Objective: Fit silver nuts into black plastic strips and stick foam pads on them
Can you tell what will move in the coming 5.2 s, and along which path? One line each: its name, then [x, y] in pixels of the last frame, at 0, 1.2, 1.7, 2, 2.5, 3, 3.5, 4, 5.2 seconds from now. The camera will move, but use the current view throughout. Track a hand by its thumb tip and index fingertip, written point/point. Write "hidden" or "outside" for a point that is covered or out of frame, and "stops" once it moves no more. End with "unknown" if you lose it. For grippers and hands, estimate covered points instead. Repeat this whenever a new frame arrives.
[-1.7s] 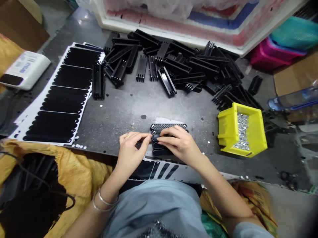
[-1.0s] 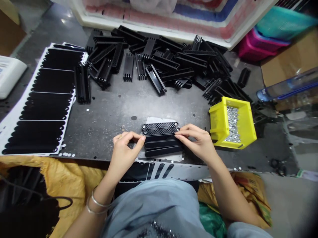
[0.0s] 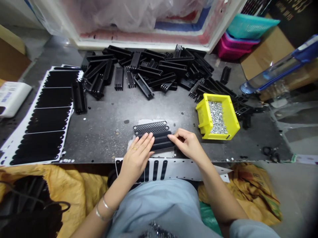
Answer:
stack of black plastic strips: [154, 137] [154, 137] [154, 137] [154, 137] [154, 137] [154, 137] [154, 137] [154, 137] [186, 144]
white backing sheet with foam pads: [168, 170] [168, 170] [168, 170] [168, 170] [168, 170] [163, 175] [171, 171] stops
black foam pad: hidden hidden hidden hidden hidden [153, 185] [142, 128] [144, 127] hidden
left hand: [151, 152]/[155, 139] [130, 136]/[133, 137] [135, 134]/[135, 137] [134, 134]/[135, 138] [131, 144]/[131, 144] [124, 161]/[125, 166] [131, 128]/[136, 128] [133, 128]/[135, 130] [177, 159]/[165, 119]
right hand: [171, 136]/[175, 144] [145, 136]/[138, 133] [141, 137]/[137, 137] [160, 131]/[158, 130] [167, 135]/[162, 132] [157, 198]/[153, 181] [140, 131]/[136, 131] [148, 129]/[145, 128] [166, 166]/[178, 119]

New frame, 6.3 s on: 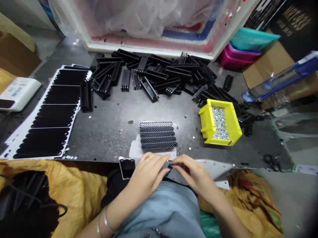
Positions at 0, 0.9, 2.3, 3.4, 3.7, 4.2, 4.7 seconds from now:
white backing sheet with foam pads: [174, 173] [162, 171] [176, 174] [170, 174] [170, 174] [170, 174] [176, 173]
black foam pad: [170, 167] [157, 148] [159, 146] stops
black foam pad: hidden [152, 171] [158, 179] [156, 141] stops
black foam pad: hidden [148, 174] [148, 174] [148, 174] [148, 174] [148, 174] [154, 181]
left hand: [165, 168]/[169, 162] [137, 146]/[140, 147] [153, 162]/[156, 167] [141, 140]/[140, 144] [141, 140]/[140, 144] [140, 155]/[140, 158] [146, 160]/[149, 167]
right hand: [177, 166]/[171, 164] [151, 150]/[146, 150] [163, 175]/[157, 169] [159, 142]/[155, 139] [169, 138]/[166, 138] [168, 158]/[162, 154] [157, 177]/[153, 164]

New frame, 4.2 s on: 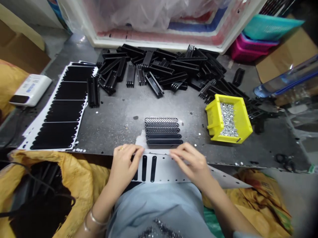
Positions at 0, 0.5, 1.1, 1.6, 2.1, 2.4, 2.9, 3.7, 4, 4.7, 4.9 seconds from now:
white backing sheet with foam pads: [176, 170] [180, 169] [176, 169] [176, 169] [176, 169] [176, 169] [176, 169] [180, 169] [181, 172] [174, 166] [177, 163]
black foam pad: [154, 169] [158, 176] [166, 129] [156, 131] [156, 131] [160, 130] [163, 130] stops
black foam pad: [144, 168] [144, 168] [144, 168] [144, 168] [144, 168] [144, 168] [144, 168] [144, 168] [144, 168] [152, 174] [160, 172]
left hand: [144, 150]/[145, 153] [151, 155]/[153, 162] [118, 162]/[121, 169] [119, 154]/[118, 148] [123, 159]/[123, 157] [136, 160]/[141, 145] [161, 143]/[164, 122] [146, 162]/[145, 161] [147, 151]/[140, 166] [149, 135]/[141, 152] [146, 135]/[141, 149]
right hand: [172, 153]/[166, 149] [161, 171]/[157, 159] [167, 135]/[164, 120] [153, 133]/[148, 132] [153, 136]/[147, 133] [173, 130]/[171, 129] [189, 129]/[184, 127] [167, 160]/[159, 159] [153, 172]/[149, 164] [154, 156]/[150, 144] [167, 154]/[167, 153]

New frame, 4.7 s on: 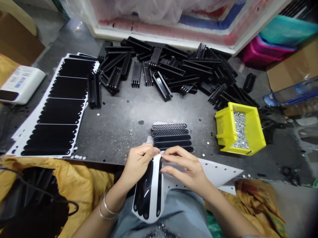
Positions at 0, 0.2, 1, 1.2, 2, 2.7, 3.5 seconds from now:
white backing sheet with foam pads: [181, 177] [183, 173] [182, 171] [179, 171] [193, 167] [173, 174] [173, 174]
black foam pad: [160, 187] [170, 188] [165, 135] [166, 134] [170, 132] stops
black foam pad: hidden hidden hidden hidden [155, 174] [190, 155] [165, 127]
left hand: [160, 146]/[149, 164] [154, 145]/[148, 159] [153, 133]/[152, 136] [153, 133]/[151, 137] [154, 134]/[156, 129] [140, 148]/[138, 135] [152, 126]/[154, 128]
right hand: [164, 170]/[160, 158] [183, 173]/[182, 172] [159, 136]/[155, 136] [170, 136]/[166, 131] [157, 165]/[153, 152] [187, 165]/[186, 153] [169, 130]/[166, 127]

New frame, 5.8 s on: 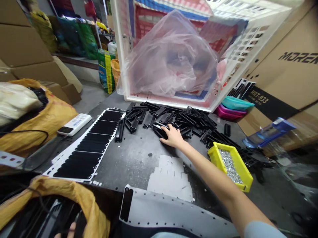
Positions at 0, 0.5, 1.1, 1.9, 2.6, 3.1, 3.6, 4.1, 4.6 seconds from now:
pair of black plastic strips: [161, 134] [180, 170] [180, 174] [183, 175] [177, 174] [177, 175] stops
black plastic strip: hidden [163, 147] [163, 147] [163, 147] [163, 152] [174, 165] [177, 167] stops
black plastic strip: hidden [190, 147] [190, 147] [190, 147] [190, 147] [190, 147] [179, 157] [175, 163] [175, 163]
black plastic strip: hidden [183, 132] [183, 132] [183, 132] [183, 132] [183, 132] [183, 132] [183, 132] [170, 149]
right hand: [162, 139]/[162, 127] [184, 180]/[178, 171] [186, 176]/[181, 174] [197, 174]/[193, 174] [172, 156]/[167, 151] [188, 161]/[181, 158] [183, 158]/[179, 153] [175, 151]/[172, 154] [176, 153]/[173, 147]

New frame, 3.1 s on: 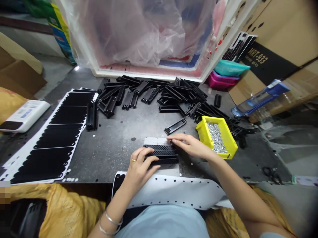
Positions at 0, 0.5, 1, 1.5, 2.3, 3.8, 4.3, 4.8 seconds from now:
black plastic strip: [175, 126] [164, 138] [160, 146] [159, 145] [158, 146] hidden [159, 146] [159, 146]
black plastic strip: [169, 110] [169, 110] [169, 110] [156, 130] [157, 141] hidden [158, 141] [158, 141]
pinch of silver nuts: hidden hidden hidden hidden hidden [156, 141] [157, 148] [157, 148]
left hand: [156, 164]/[157, 159] [156, 163]/[152, 139] [156, 164]/[149, 137] [159, 167]/[146, 135] [157, 165]/[146, 134] [162, 166]/[157, 137] [153, 155]/[155, 139] [151, 145]/[153, 146]
right hand: [174, 141]/[166, 139] [169, 138]/[165, 134] [159, 132]/[156, 136] [161, 134]/[157, 128] [187, 137]/[181, 127] [159, 147]/[151, 143] [201, 136]/[197, 131] [215, 133]/[213, 133]

